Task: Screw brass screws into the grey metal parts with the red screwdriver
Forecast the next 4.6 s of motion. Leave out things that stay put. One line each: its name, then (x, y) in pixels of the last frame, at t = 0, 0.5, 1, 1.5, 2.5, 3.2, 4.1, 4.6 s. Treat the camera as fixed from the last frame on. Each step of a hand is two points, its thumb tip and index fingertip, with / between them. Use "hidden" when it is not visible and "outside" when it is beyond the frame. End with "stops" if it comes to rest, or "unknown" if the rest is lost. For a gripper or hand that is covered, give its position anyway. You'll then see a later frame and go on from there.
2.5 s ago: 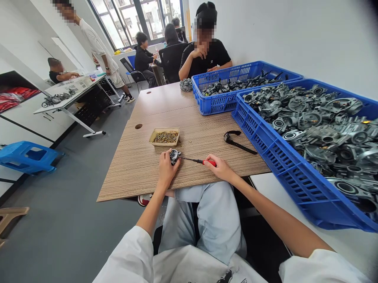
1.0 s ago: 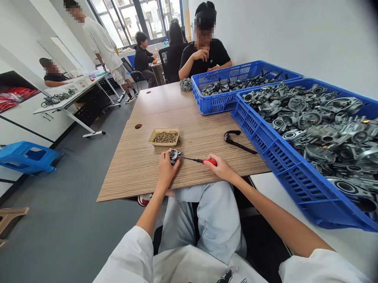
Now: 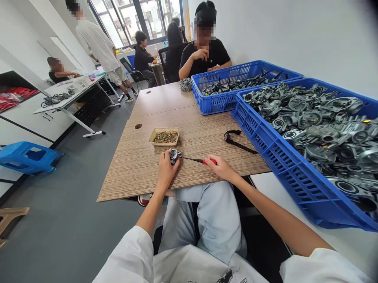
right hand: (206, 159)/(212, 165) (206, 159)/(209, 162) (205, 161)/(208, 161) (205, 161)/(208, 162) (205, 159)/(211, 165) (206, 160)/(208, 157) stops

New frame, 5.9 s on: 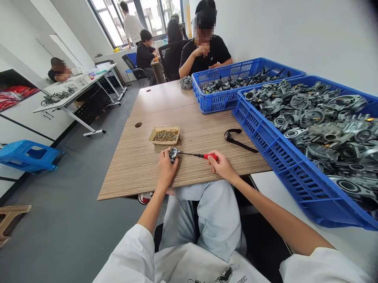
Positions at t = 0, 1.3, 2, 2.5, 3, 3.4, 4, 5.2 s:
right hand: (208, 156)/(208, 159) (208, 160)/(207, 155) (208, 160)/(207, 155) (206, 159)/(207, 162) (207, 157)/(208, 166) (209, 158)/(207, 153) (208, 160)/(205, 153) (206, 158)/(209, 167)

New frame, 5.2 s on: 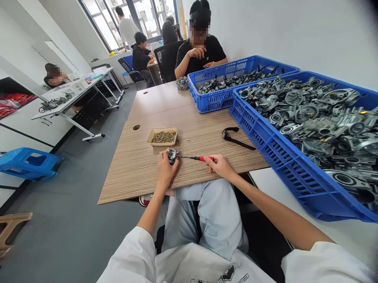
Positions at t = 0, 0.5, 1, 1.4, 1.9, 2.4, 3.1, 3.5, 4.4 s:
right hand: (204, 157)/(207, 166) (208, 155)/(206, 156) (207, 157)/(206, 152) (208, 156)/(207, 152) (208, 156)/(206, 152) (207, 157)/(206, 153) (207, 159)/(204, 154) (207, 159)/(204, 154) (205, 156)/(210, 164)

